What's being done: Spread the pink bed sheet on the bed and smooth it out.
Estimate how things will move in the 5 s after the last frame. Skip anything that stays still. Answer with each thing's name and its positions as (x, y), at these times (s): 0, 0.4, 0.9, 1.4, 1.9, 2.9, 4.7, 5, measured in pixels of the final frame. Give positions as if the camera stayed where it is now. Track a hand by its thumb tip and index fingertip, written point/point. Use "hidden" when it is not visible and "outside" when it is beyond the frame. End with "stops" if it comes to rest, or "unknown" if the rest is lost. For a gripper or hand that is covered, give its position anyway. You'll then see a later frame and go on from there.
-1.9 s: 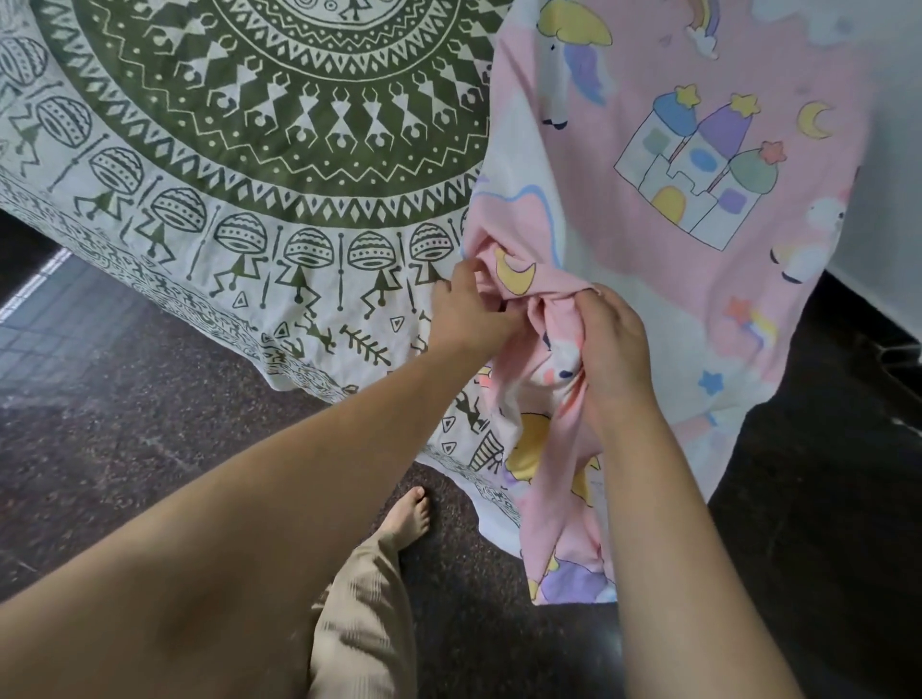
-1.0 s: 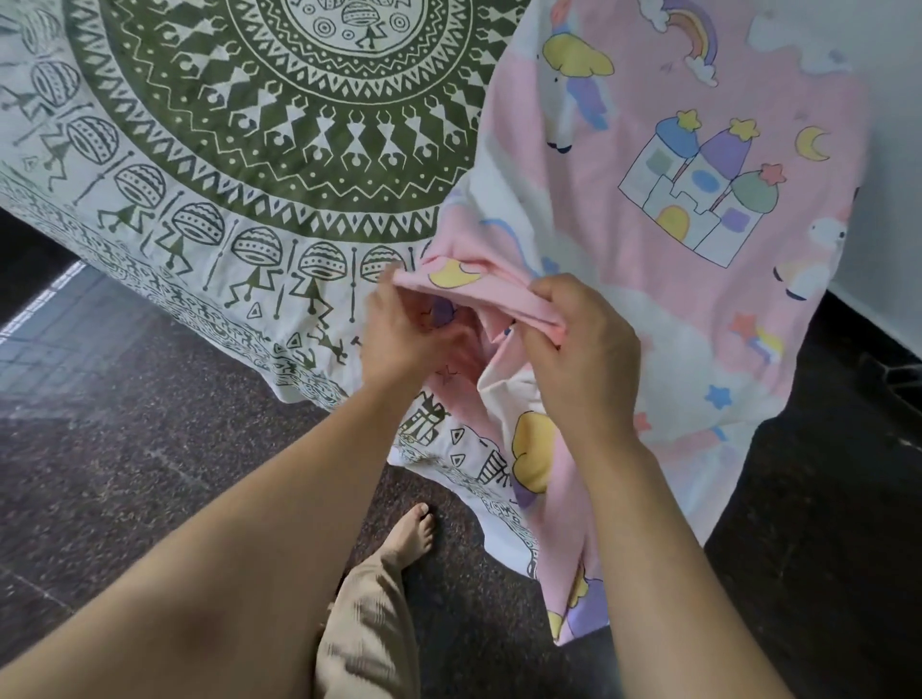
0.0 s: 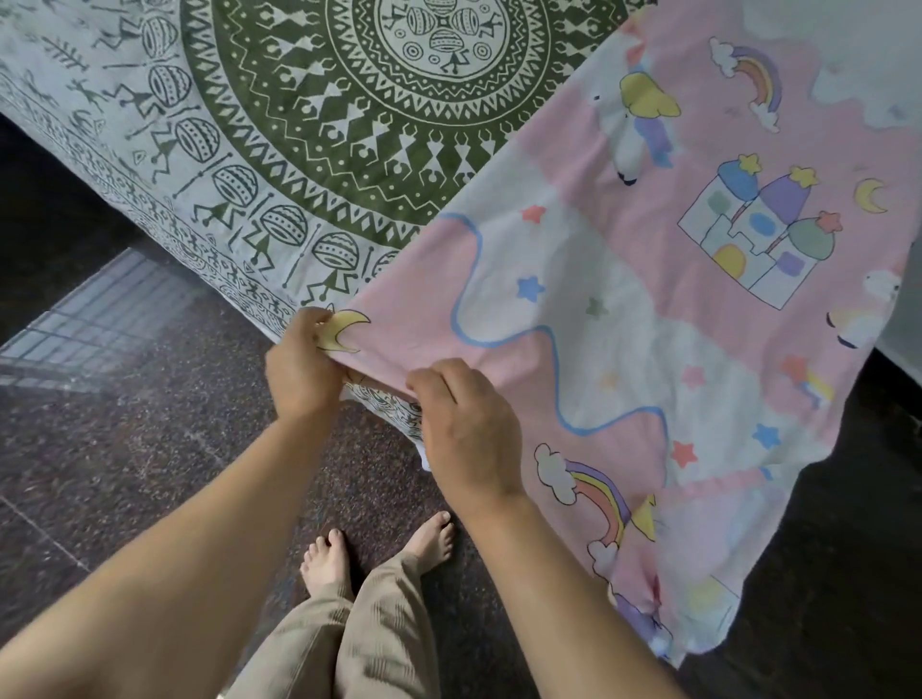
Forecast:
pink unicorn-print bed sheet: (691, 291) (691, 295) (735, 311) (754, 335) (855, 405) (790, 362) (732, 315) (720, 310)
left hand: (314, 348)/(326, 317) (326, 363)/(340, 330) (390, 401)/(379, 359) (665, 571)/(628, 520) outside/(760, 686) (498, 438)/(481, 419) unknown
right hand: (436, 399)/(420, 388) (437, 508)/(420, 462) (668, 568)/(706, 595) (699, 619)/(728, 632) (729, 681)/(719, 672) outside (515, 527)/(503, 528) (501, 504)/(493, 505)

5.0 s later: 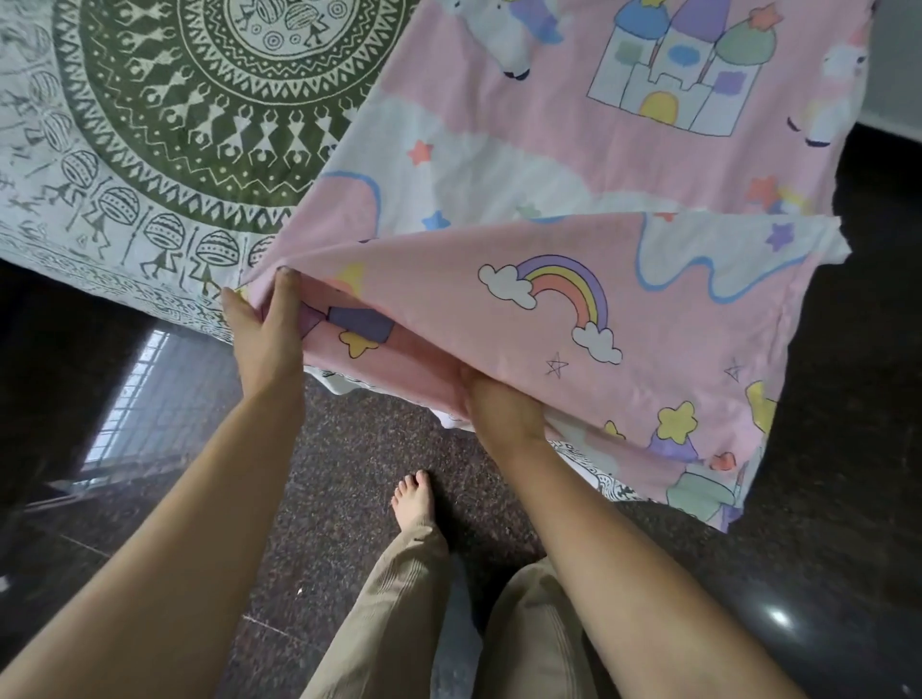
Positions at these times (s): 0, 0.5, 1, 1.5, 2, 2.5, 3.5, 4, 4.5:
right hand: (493, 428)/(486, 431) (472, 454)/(463, 468) (715, 485)/(696, 483) (789, 557)/(774, 555) unknown

